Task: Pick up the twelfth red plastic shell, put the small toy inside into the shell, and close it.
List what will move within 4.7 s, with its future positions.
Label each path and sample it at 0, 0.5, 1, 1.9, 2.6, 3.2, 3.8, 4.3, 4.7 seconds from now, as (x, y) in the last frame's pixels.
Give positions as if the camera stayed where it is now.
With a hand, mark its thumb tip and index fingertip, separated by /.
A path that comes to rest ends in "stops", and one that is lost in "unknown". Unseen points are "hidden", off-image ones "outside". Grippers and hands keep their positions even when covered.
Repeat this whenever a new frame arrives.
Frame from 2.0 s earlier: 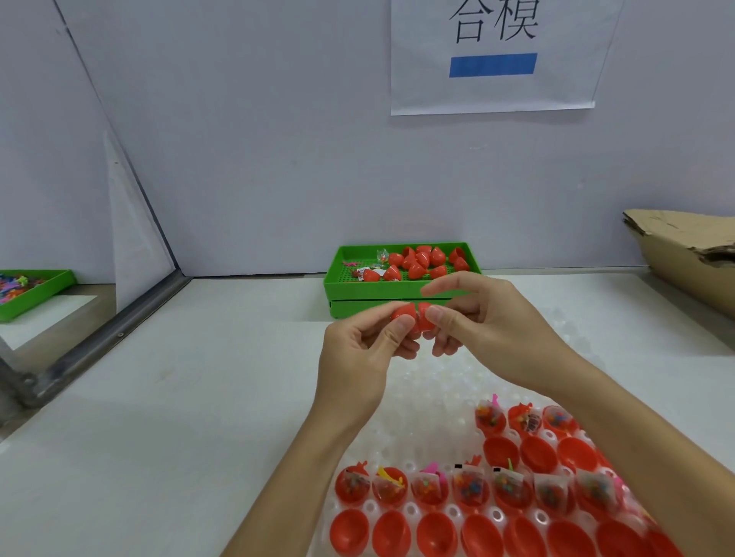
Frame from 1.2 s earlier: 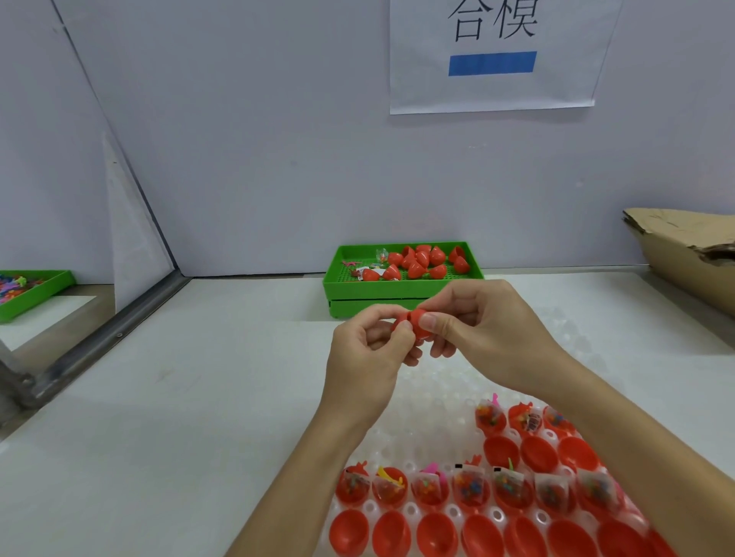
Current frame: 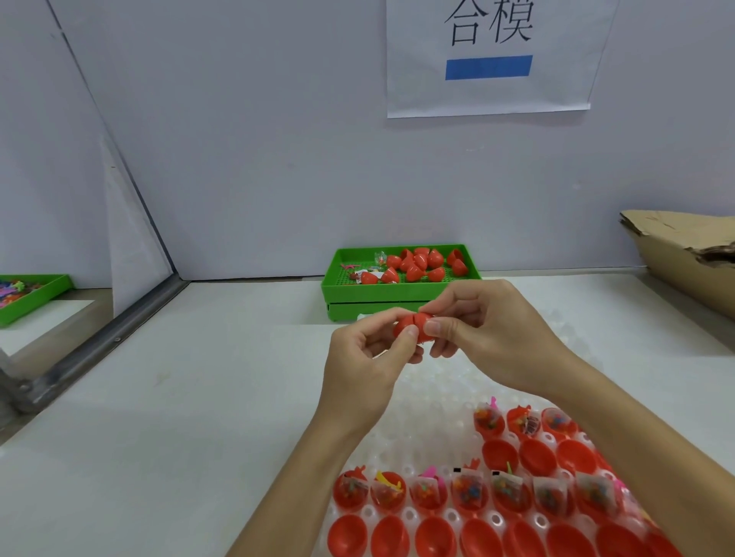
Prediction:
left hand: (410, 325)/(428, 317) (412, 335)/(425, 330) (415, 338)/(411, 305) (415, 336)/(411, 306) (421, 339)/(417, 303) (420, 346)/(417, 310) (412, 348)/(421, 313) (417, 336)/(408, 303) (421, 349)/(414, 315)
right hand: (422, 323)/(420, 321) (419, 333)/(413, 328) (421, 327)/(423, 322) (427, 326)/(419, 317) (425, 328)/(419, 319) (426, 339)/(420, 323) (425, 339)/(409, 326) (420, 325)/(403, 292) (417, 330)/(413, 310)

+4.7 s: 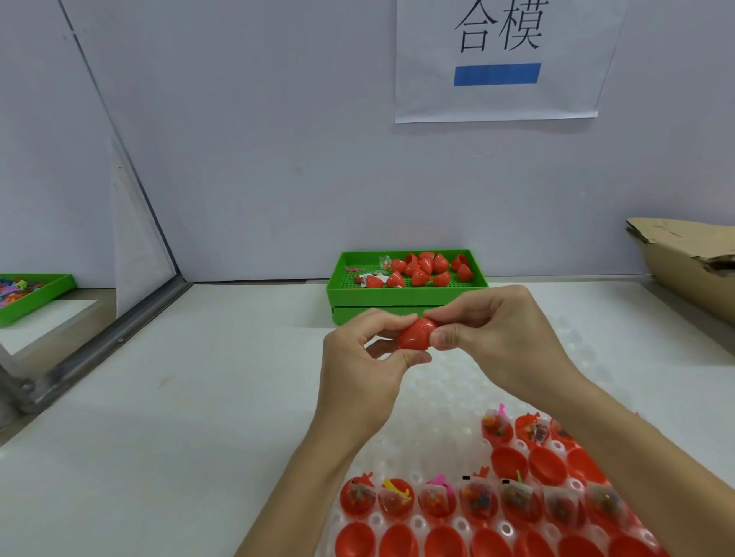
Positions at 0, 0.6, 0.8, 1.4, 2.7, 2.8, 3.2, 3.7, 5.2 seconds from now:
left hand: (429, 354)/(423, 320) (423, 349)/(419, 319) (423, 353)/(417, 318) (418, 334)/(420, 310) (433, 346)/(419, 305) (432, 348)/(417, 302) (427, 340)/(416, 299) (413, 334)/(415, 300) (415, 344)/(417, 308)
right hand: (426, 335)/(422, 315) (428, 333)/(424, 313) (428, 337)/(424, 315) (429, 337)/(424, 314) (426, 333)/(422, 309) (427, 329)/(426, 307) (427, 311)/(418, 303) (422, 327)/(419, 308) (430, 335)/(416, 315)

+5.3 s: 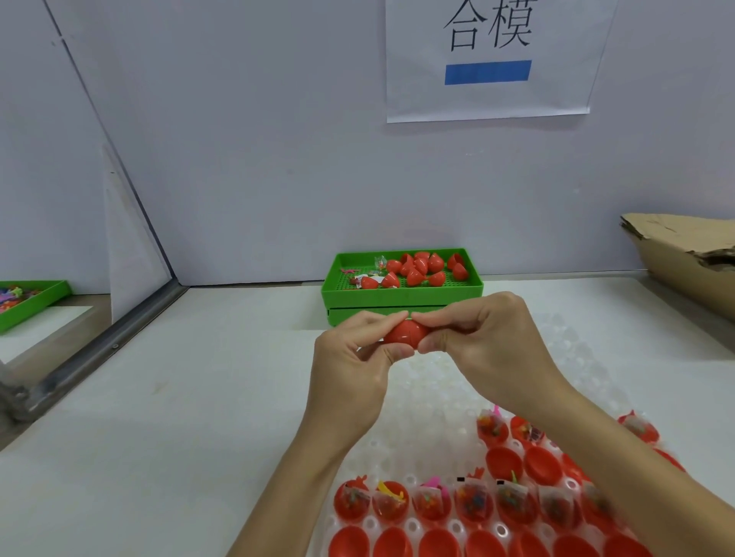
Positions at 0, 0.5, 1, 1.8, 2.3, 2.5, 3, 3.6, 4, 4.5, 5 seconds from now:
red plastic egg shell with toy: (408, 334) (404, 334) (412, 334) (417, 328) (419, 325) (415, 322) (415, 324) (404, 332) (413, 322) stops
left hand: (407, 346)/(409, 311) (406, 343)/(418, 310) (419, 351)/(414, 312) (447, 361)/(424, 291) (439, 340)/(437, 300) (432, 335)/(427, 299) (439, 331)/(433, 308) (415, 333)/(427, 319) (426, 331)/(433, 297) (428, 336)/(428, 298) (430, 336)/(418, 311)
right hand: (421, 337)/(409, 318) (420, 338)/(405, 320) (385, 348)/(394, 321) (417, 341)/(399, 305) (425, 299)/(387, 309) (424, 285)/(391, 322) (420, 308)/(409, 307) (407, 323)/(401, 317) (414, 311)/(407, 305) (413, 311)/(411, 298) (416, 308)/(413, 293)

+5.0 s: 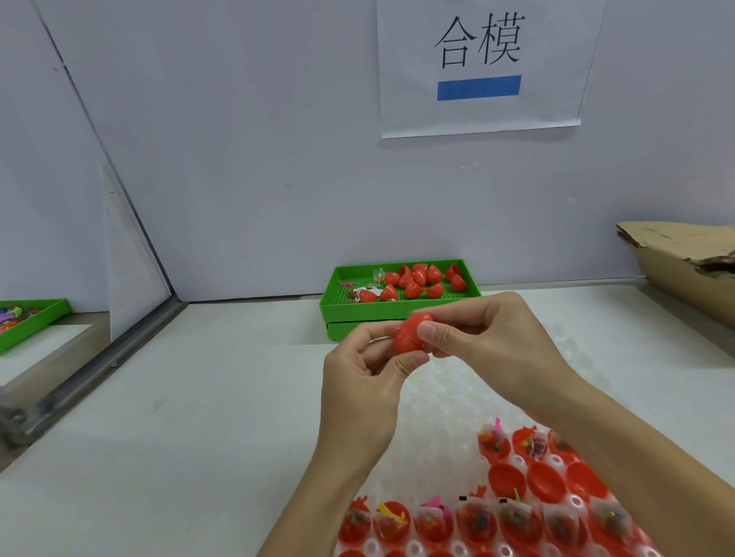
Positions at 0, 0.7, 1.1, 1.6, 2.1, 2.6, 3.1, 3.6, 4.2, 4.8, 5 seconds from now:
red plastic egg shell with toy: (413, 334) (415, 340) (412, 341) (418, 350) (420, 338) (421, 342) (418, 351) (423, 353) (405, 323) (429, 340) (425, 349)
left hand: (428, 351)/(416, 326) (423, 362)/(419, 328) (415, 352)/(420, 326) (418, 355)/(437, 336) (426, 351)/(424, 330) (408, 358)/(424, 327) (394, 366)/(419, 334) (412, 358)/(431, 336) (397, 323)/(423, 322) (445, 387)/(429, 312) (429, 366)/(428, 316)
right hand: (413, 324)/(410, 309) (416, 333)/(411, 319) (414, 334)/(411, 322) (419, 341)/(413, 346) (430, 319)/(424, 347) (423, 323)/(429, 359) (419, 337)/(424, 369) (417, 330)/(424, 366) (397, 361)/(389, 293) (406, 353)/(404, 352) (402, 360)/(404, 367)

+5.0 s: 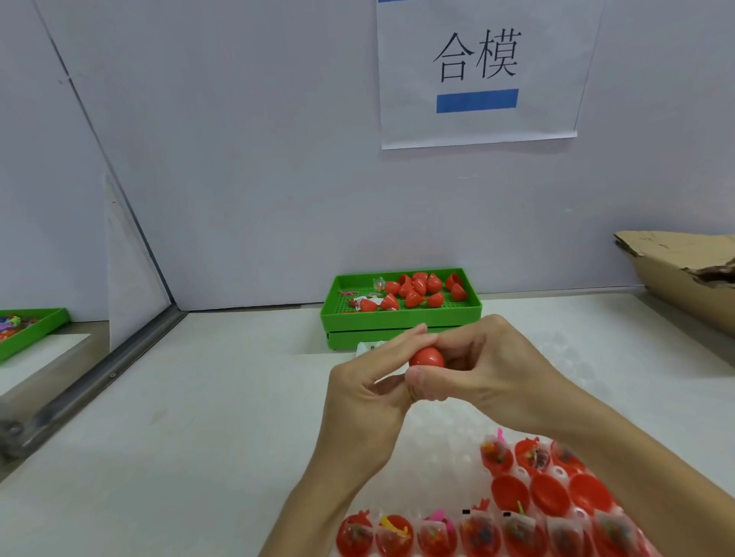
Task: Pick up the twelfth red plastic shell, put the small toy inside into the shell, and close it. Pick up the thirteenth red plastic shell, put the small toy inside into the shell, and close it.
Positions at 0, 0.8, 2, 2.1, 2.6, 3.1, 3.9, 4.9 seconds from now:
red plastic egg shell with toy: (427, 359) (411, 351) (421, 346) (413, 342) (411, 350) (372, 282) (396, 291) (391, 292)
left hand: (431, 377)/(429, 326) (450, 353)/(418, 311) (434, 359)/(423, 332) (428, 353)/(415, 333) (416, 353)/(398, 324) (365, 284)/(359, 281) (385, 273)/(380, 266) (404, 398)/(419, 403)
right hand: (404, 371)/(407, 378) (412, 334)/(386, 341) (434, 307)/(385, 349) (433, 310)/(395, 350) (426, 331)/(403, 337) (503, 282)/(486, 286) (551, 253)/(531, 258) (609, 355)/(589, 360)

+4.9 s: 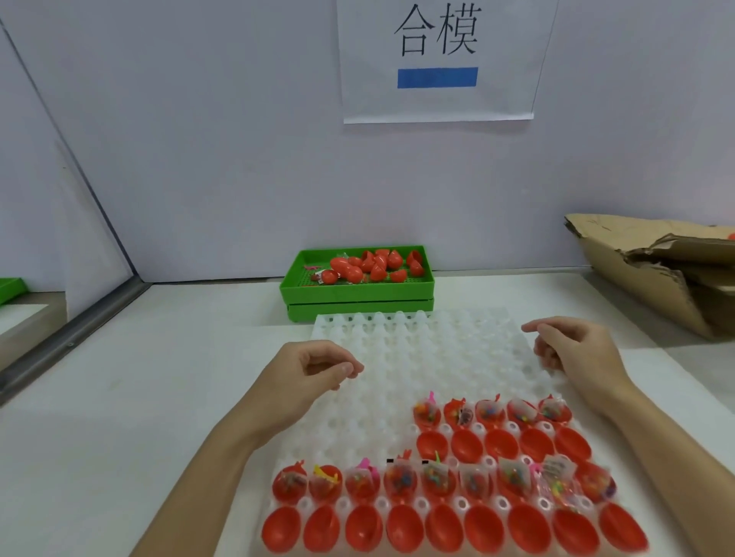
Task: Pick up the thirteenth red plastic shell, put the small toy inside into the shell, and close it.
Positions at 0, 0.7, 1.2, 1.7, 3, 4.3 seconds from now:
red plastic egg shell with toy: (430, 430) (431, 431) (430, 426) (382, 336) (410, 294) (424, 307)
left hand: (348, 365)/(362, 369) (442, 426)/(440, 424) (434, 419)/(435, 420) (385, 328)/(387, 331) (401, 306)/(401, 277) (418, 315)/(418, 296)
right hand: (543, 328)/(525, 332) (549, 326)/(528, 327) (550, 323)/(529, 328) (513, 277)/(493, 281) (420, 281)/(389, 279) (407, 291)/(398, 286)

